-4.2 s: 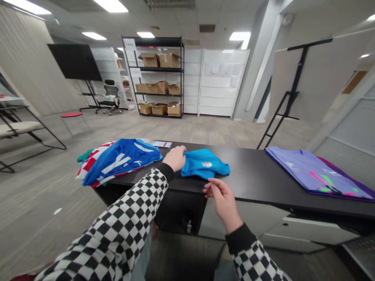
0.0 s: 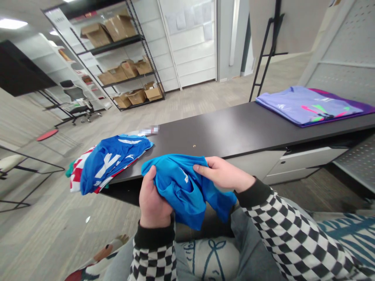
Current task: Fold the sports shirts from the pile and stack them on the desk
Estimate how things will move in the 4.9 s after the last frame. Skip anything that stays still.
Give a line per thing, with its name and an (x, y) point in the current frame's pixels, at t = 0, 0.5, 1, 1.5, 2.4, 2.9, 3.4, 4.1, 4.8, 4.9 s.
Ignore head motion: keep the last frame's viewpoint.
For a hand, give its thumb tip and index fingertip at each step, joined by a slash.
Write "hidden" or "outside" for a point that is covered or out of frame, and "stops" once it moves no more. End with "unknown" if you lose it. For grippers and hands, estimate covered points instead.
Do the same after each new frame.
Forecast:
light blue marathon T-shirt: (186, 187) (188, 181) (190, 180) (195, 175) (198, 162) hidden hidden (210, 146) (214, 144) (215, 145)
left hand: (155, 164)/(165, 162) (149, 175)/(151, 173) (139, 173)/(144, 167) (149, 164)/(156, 157) (131, 180)/(126, 163) unknown
right hand: (193, 169)/(193, 176) (210, 147)/(208, 153) (222, 150)/(220, 157) (223, 133)/(211, 132) (253, 152)/(235, 125) unknown

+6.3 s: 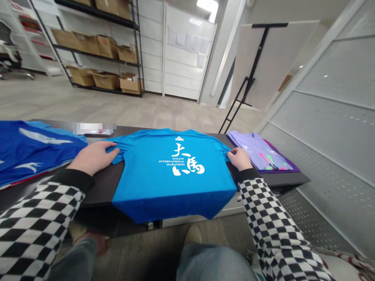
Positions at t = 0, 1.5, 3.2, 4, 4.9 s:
light blue marathon T-shirt: (176, 169) (177, 169) (184, 172) (179, 170) (173, 170)
left hand: (116, 149)/(114, 146) (114, 151)/(108, 146) (117, 164)/(113, 164) (125, 154)/(132, 150) (153, 129)/(152, 130)

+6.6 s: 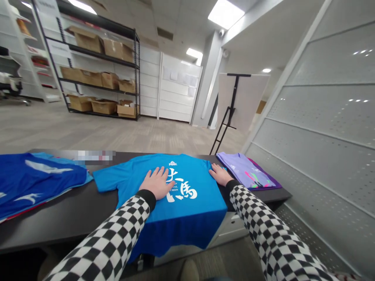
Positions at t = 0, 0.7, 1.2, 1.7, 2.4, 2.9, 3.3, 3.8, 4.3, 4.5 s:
left hand: (174, 180)/(168, 170) (175, 180)/(169, 169) (176, 180)/(168, 169) (176, 179)/(168, 169) (176, 180)/(169, 169) (176, 180)/(169, 169) (174, 179)/(168, 169) outside/(123, 256) (109, 238)/(116, 245) (117, 232)/(119, 246)
right hand: (211, 168)/(212, 163) (213, 172)/(224, 169) (200, 165)/(204, 159) (211, 167)/(215, 163) (202, 164)/(205, 159) (190, 170)/(194, 161) (185, 177)/(189, 168) (188, 177)/(189, 170) (184, 180)/(182, 173) (162, 204)/(161, 196)

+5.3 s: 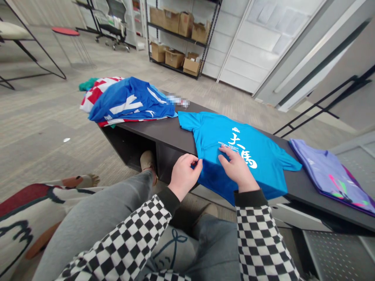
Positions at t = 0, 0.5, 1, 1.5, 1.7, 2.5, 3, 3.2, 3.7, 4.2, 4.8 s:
light blue marathon T-shirt: (233, 155) (233, 153) (231, 154) (232, 157) (232, 157) (231, 154) (232, 155) (234, 155) (241, 159) (246, 158) (254, 160)
left hand: (201, 161)/(199, 167) (192, 151)/(192, 158) (182, 150)/(183, 157) (194, 147)/(194, 152) (183, 149)/(176, 154) (184, 126)/(183, 127) (189, 120)/(189, 120) (187, 125)/(182, 121) (193, 131)/(189, 135) (188, 141)/(184, 134) (209, 143)/(209, 135)
right hand: (220, 156)/(217, 149) (220, 157)/(218, 149) (220, 156)/(218, 149) (219, 156)/(216, 149) (220, 156)/(216, 149) (217, 158)/(215, 148) (219, 157)/(217, 149) (218, 157)/(216, 148) (218, 157)/(216, 148) (217, 157)/(215, 148) (242, 151)/(238, 144)

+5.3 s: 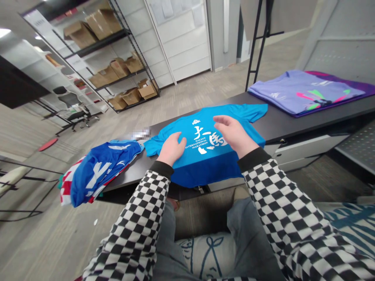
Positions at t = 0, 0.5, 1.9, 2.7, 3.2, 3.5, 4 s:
light blue marathon T-shirt: (204, 144) (204, 144) (204, 144) (207, 144) (202, 144) (199, 145) (195, 145)
left hand: (184, 140)/(181, 135) (195, 143)/(188, 135) (192, 144)/(187, 135) (247, 138)/(248, 131) stops
right hand: (216, 125)/(213, 119) (241, 116)/(234, 114) (227, 123)/(223, 123) (259, 125)/(254, 125) unknown

